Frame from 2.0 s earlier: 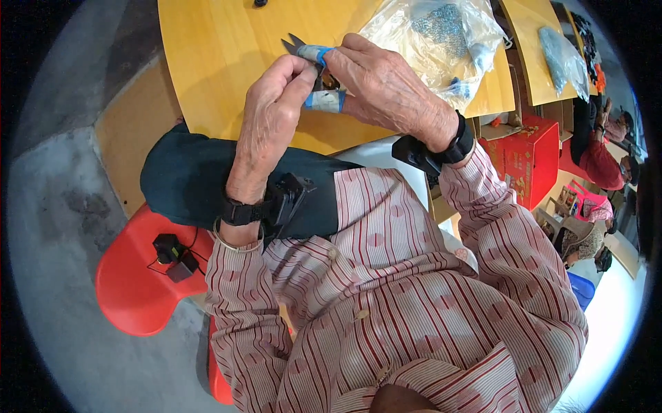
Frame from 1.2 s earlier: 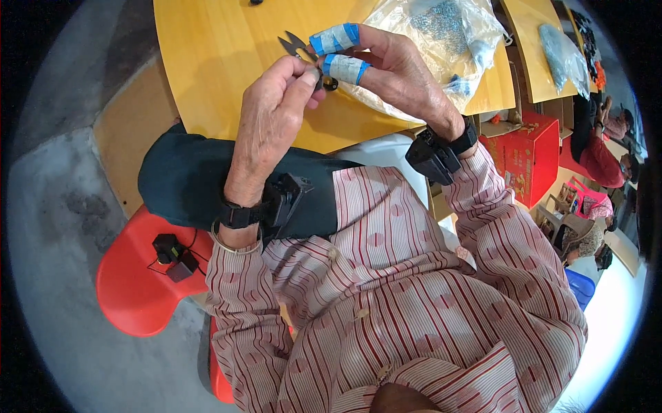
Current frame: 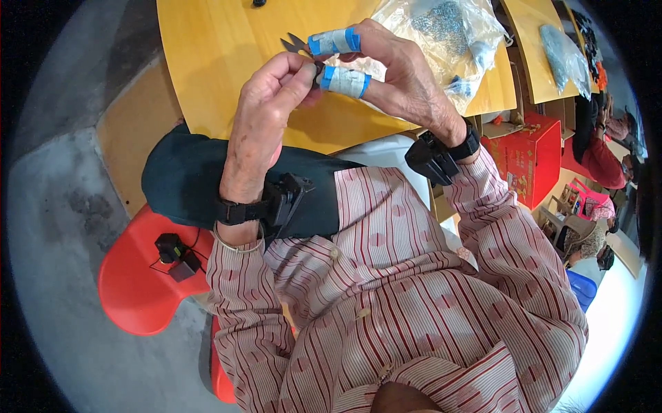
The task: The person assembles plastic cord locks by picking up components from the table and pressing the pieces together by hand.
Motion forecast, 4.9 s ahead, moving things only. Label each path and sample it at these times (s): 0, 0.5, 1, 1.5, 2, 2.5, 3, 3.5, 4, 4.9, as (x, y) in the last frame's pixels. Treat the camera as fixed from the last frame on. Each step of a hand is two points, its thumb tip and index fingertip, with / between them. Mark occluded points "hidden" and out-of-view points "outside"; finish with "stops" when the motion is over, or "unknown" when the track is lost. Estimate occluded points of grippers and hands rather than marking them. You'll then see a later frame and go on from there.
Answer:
black plastic cord lock: (318, 70) (316, 74) (319, 78) (318, 80) (324, 79) (325, 83) (328, 93) (326, 89) stops
left hand: (309, 68)/(318, 71) (309, 67)/(316, 73) (309, 71)/(324, 78) (306, 67)/(323, 74) (313, 77)/(318, 80) (312, 77)/(319, 76) (320, 91)/(323, 82) (318, 84)/(322, 77) (316, 83)/(322, 72) (313, 82)/(322, 78)
right hand: (333, 77)/(326, 45) (342, 80)/(347, 67) (334, 69)/(317, 53) (336, 72)/(317, 51) (340, 70)/(321, 46) (339, 77)/(320, 50) (340, 89)/(320, 62) (339, 84)/(325, 62) (344, 81)/(327, 52) (342, 96)/(332, 67)

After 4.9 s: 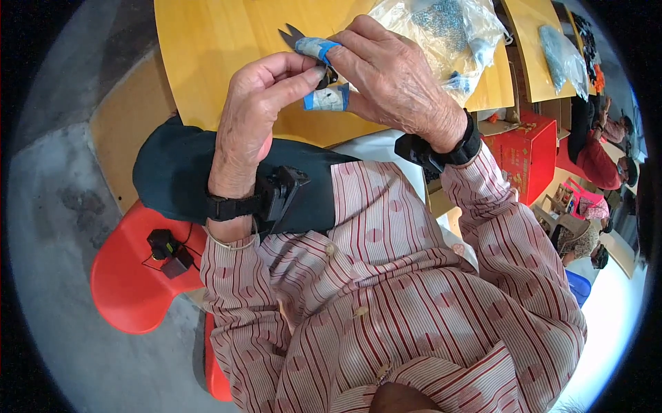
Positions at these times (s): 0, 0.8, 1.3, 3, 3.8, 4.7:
black plastic cord lock: (325, 76) (327, 78) (324, 85) (329, 129) (351, 143) (363, 175)
left hand: (311, 73)/(320, 70) (308, 70)/(320, 77) (316, 82)/(323, 87) (319, 139)/(326, 126) (328, 144)/(337, 139) (381, 225)/(381, 134)
right hand: (341, 89)/(332, 58) (328, 95)/(342, 66) (335, 97)/(336, 70) (347, 131)/(332, 95) (348, 167)/(357, 130) (358, 213)/(372, 162)

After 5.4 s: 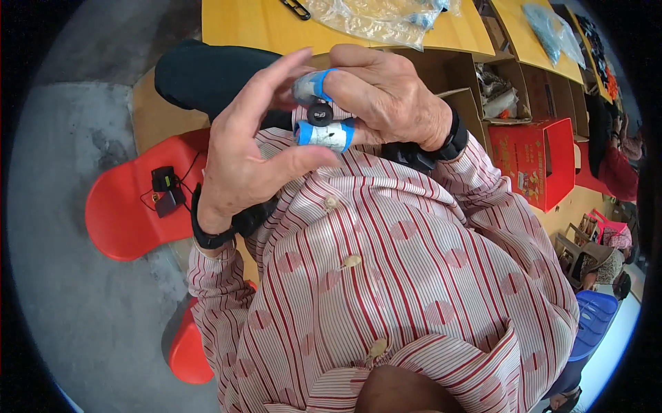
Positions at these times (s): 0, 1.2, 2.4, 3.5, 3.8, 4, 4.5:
black plastic cord lock: (321, 114) (320, 104) (314, 114) (305, 96) (304, 92) (293, 82) (300, 84)
left hand: (340, 159)/(316, 67) (318, 114)/(321, 110) (332, 168)/(298, 75) (304, 105)/(309, 92) (297, 96)/(302, 90) (284, 92)/(293, 84) (293, 94)/(303, 87)
right hand: (323, 144)/(338, 102) (315, 121)/(313, 83) (305, 137)/(322, 100) (316, 94)/(321, 82) (315, 96)/(315, 75) (315, 98)/(301, 50) (319, 72)/(295, 46)

